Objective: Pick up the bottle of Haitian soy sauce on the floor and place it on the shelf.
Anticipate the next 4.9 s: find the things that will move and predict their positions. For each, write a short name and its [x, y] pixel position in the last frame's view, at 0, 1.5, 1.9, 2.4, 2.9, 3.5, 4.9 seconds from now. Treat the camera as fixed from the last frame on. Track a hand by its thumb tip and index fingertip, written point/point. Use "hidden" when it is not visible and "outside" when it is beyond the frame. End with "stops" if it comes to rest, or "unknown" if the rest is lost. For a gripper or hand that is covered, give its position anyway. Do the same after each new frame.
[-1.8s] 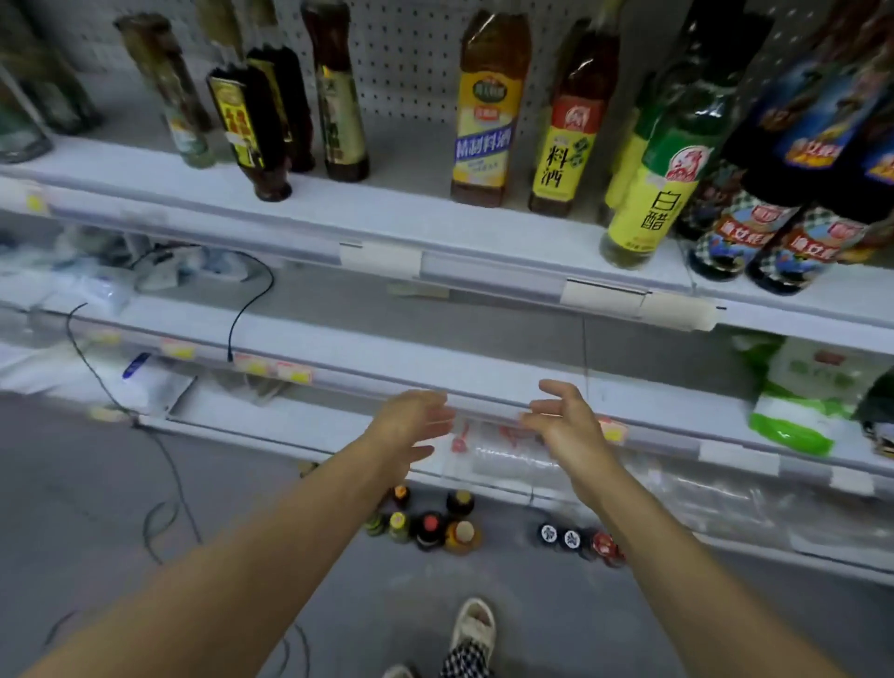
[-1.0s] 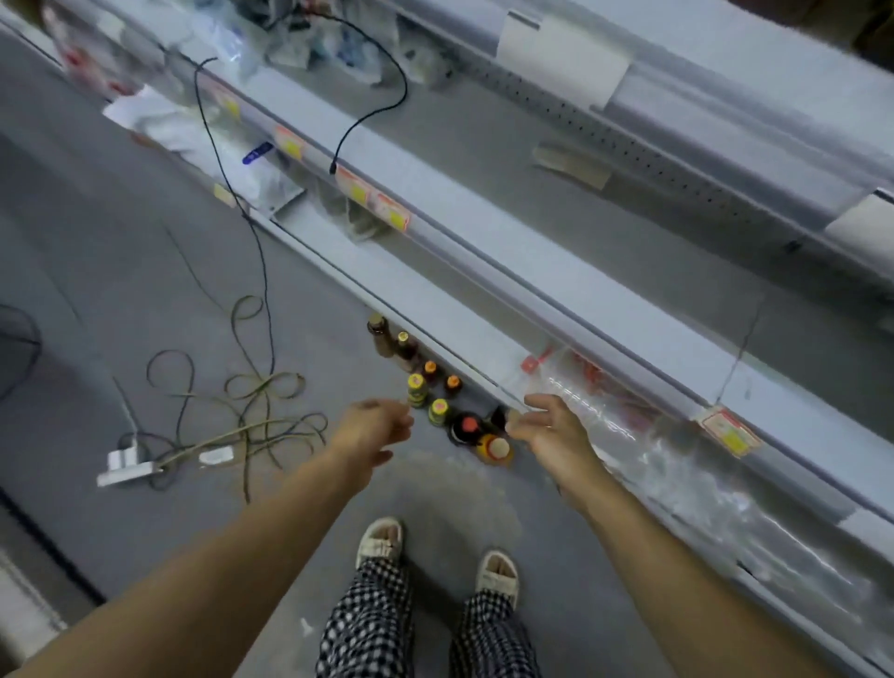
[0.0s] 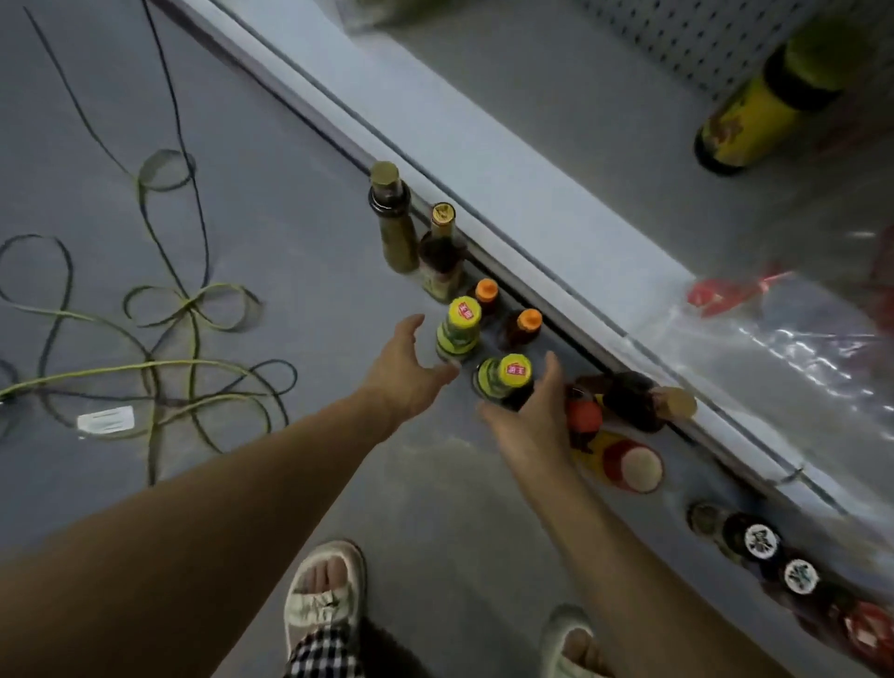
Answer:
Haitian sauce bottle with yellow cap: [458, 331] [364, 361] [280, 289] hidden hidden hidden hidden
Haitian sauce bottle with yellow cap: [501, 376] [473, 366] [574, 351] hidden hidden hidden hidden
left hand: [458, 357]/[420, 308] [374, 276]/[373, 280] [343, 55]/[347, 118] unknown
right hand: [478, 398]/[548, 343] [495, 281]/[493, 288] [569, 82]/[574, 166] unknown

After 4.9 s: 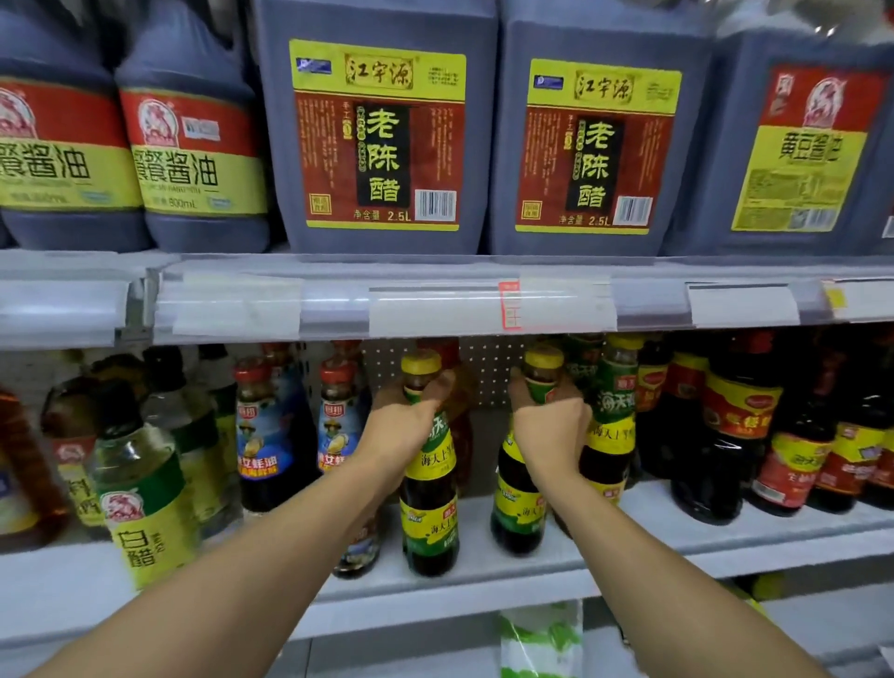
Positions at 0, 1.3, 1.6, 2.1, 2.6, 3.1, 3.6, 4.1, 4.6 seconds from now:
Haitian sauce bottle with yellow cap: [429, 468] [440, 469] [442, 466] [442, 463] [523, 459] [531, 455] [532, 449] stops
Haitian sauce bottle with yellow cap: [525, 461] [519, 438] [515, 422] [513, 415] [505, 388] stops
left hand: [451, 370]/[440, 375] [462, 383]/[455, 374] [462, 387]/[456, 378] [463, 387]/[458, 377] [549, 380]/[531, 378] [513, 449]/[517, 457] [510, 468]/[527, 469] [499, 478]/[504, 483] [462, 601]/[452, 583]
right hand: [514, 368]/[531, 380] [493, 512]/[526, 482] [491, 487]/[527, 477] [500, 496]/[523, 477] [525, 548]/[547, 494] [518, 549]/[539, 491] [508, 539]/[535, 493] [522, 540]/[546, 493] [489, 638]/[498, 591]

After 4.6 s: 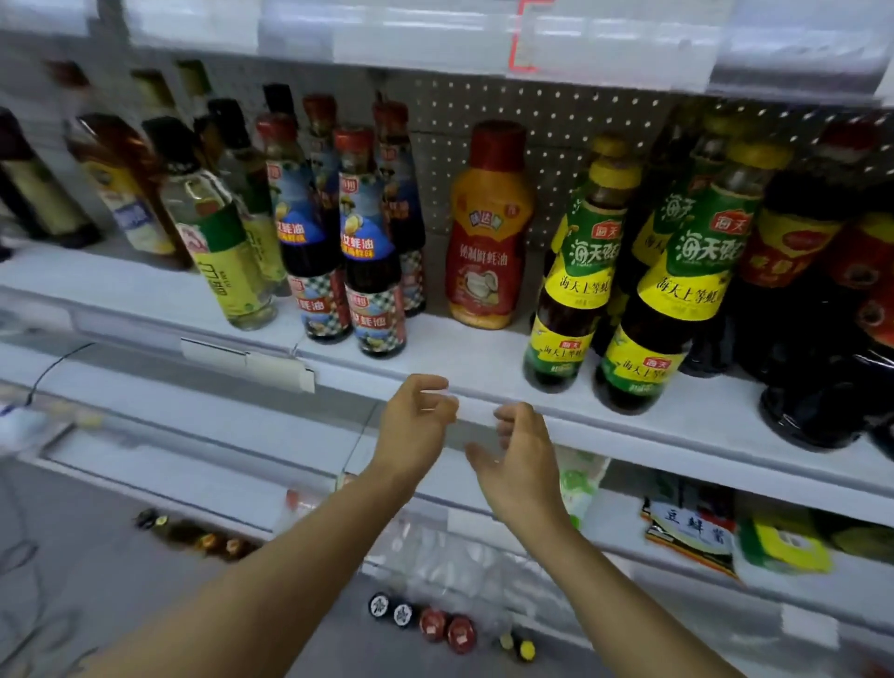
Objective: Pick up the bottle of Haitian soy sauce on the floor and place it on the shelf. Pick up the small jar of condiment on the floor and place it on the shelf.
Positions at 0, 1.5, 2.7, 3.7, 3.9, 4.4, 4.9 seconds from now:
small jar with black-and-white lid: [380, 607] [380, 607] [376, 609] [174, 645] [124, 642] outside outside
small jar with black-and-white lid: [405, 615] [405, 615] [402, 617] [263, 598] [237, 585] [139, 504] outside
left hand: [452, 403]/[450, 388] [345, 660]/[334, 649] [383, 625]/[370, 600] [168, 606]/[161, 597] [123, 592]/[106, 588] outside outside
right hand: [469, 441]/[494, 410] [397, 657]/[413, 619] [398, 630]/[406, 600] [252, 583]/[259, 565] [224, 561]/[227, 543] [72, 497]/[81, 447] outside

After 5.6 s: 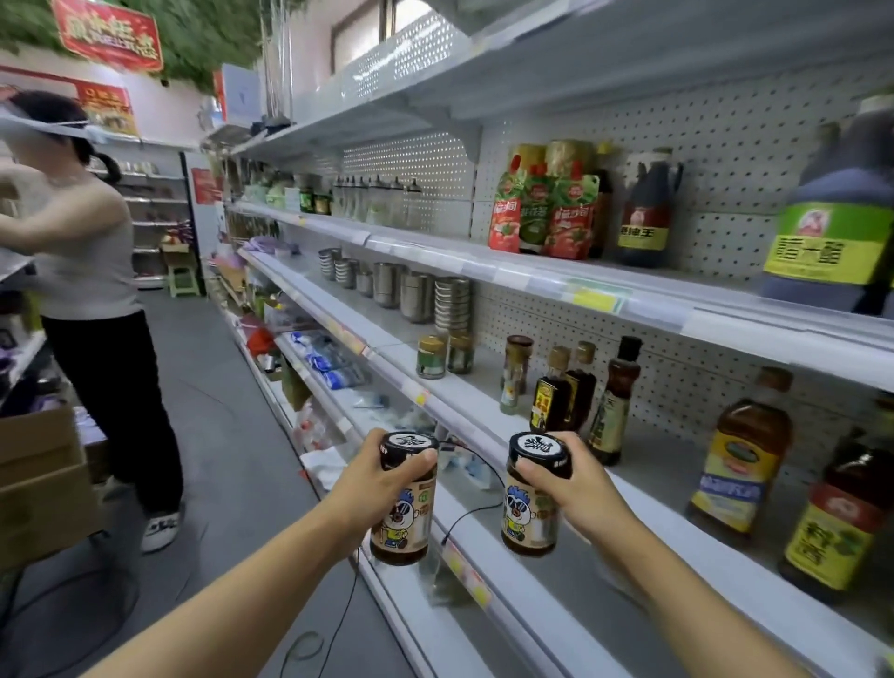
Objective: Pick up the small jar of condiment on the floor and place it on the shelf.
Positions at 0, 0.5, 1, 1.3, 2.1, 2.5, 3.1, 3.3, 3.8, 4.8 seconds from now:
small jar with black-and-white lid: [404, 500] [423, 394] [432, 348] [445, 355] [447, 361] stops
small jar with black-and-white lid: [534, 493] [495, 397] [472, 359] [469, 351] [473, 365] [479, 366] stops
left hand: [432, 447]/[415, 442] [439, 370]/[428, 364] [442, 335]/[437, 327] [455, 348]/[453, 338] [453, 348]/[453, 345] [449, 345]/[452, 353] [451, 346]/[452, 354] [451, 347]/[452, 355] [452, 346]/[452, 357] [433, 350]/[428, 364]
right hand: [516, 461]/[530, 440] [485, 379]/[499, 369] [464, 350]/[481, 342] [465, 346]/[470, 345] [468, 358]/[488, 359] [475, 372]/[493, 369] [477, 364]/[493, 363] [478, 364]/[488, 365] [474, 366]/[492, 361] [462, 379]/[483, 368]

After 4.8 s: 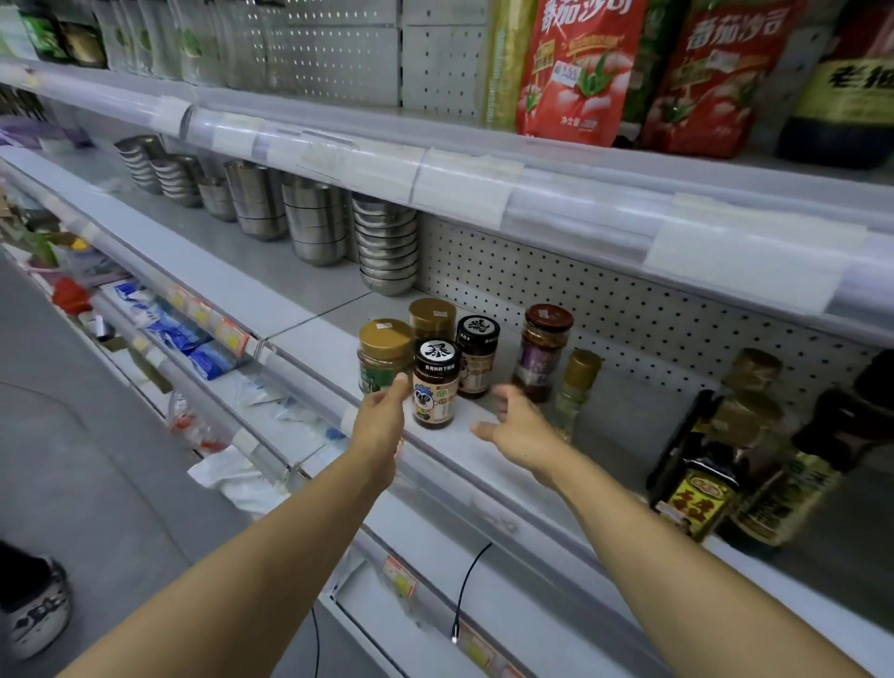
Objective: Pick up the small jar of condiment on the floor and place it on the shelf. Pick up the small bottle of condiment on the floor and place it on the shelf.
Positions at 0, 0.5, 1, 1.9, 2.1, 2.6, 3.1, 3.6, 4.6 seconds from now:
left hand: [401, 373]/[390, 389] [465, 614]/[453, 615] outside outside outside outside outside outside outside
right hand: [470, 422]/[495, 382] [542, 619]/[546, 545] outside outside outside outside outside outside outside

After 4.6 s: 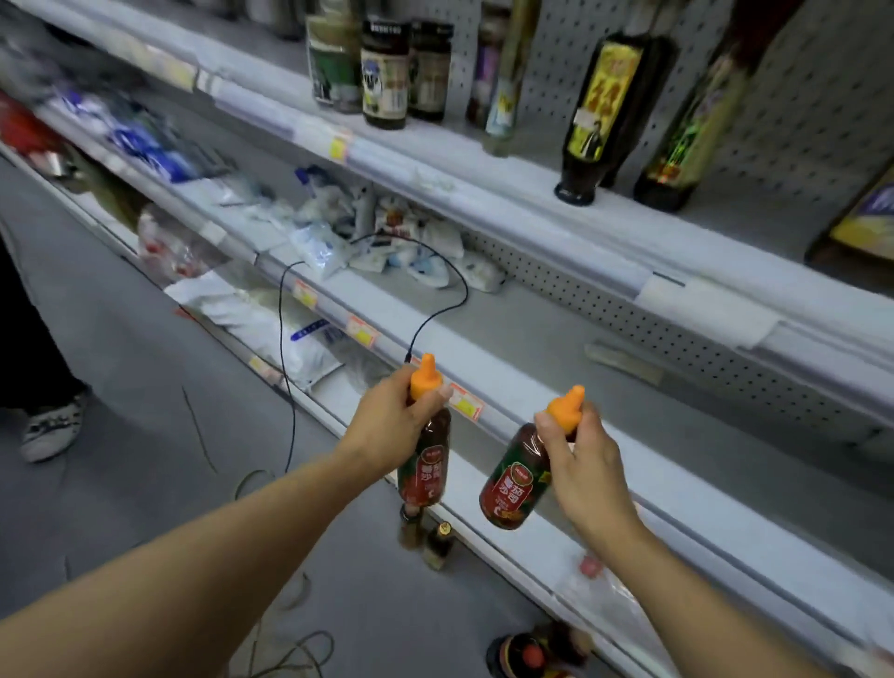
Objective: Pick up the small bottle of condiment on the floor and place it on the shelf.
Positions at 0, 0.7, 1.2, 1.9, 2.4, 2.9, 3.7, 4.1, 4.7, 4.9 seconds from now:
ketchup squeeze bottle with orange nozzle: [425, 440] [747, 276] [823, 198] [842, 13] [799, 62] [772, 95] [805, 137] [779, 165] [795, 177] [789, 179]
ketchup squeeze bottle with orange nozzle: [525, 467] outside outside [891, 98] [847, 116] [844, 107] [880, 71] stops
left hand: [447, 382]/[440, 390] [713, 229]/[675, 256] [791, 144]/[729, 177] outside/[775, 31] [788, 48]/[757, 77] [780, 86]/[752, 103] [854, 104]/[809, 142] [758, 119]/[731, 168] [771, 131]/[742, 179] [703, 150]/[685, 188]
right hand: [540, 407]/[549, 413] outside outside [873, 56]/[869, 96] [815, 96]/[821, 120] [794, 135]/[801, 142] [847, 224]/[820, 222] [785, 235]/[774, 186] [806, 236]/[817, 180] [790, 246]/[800, 212]

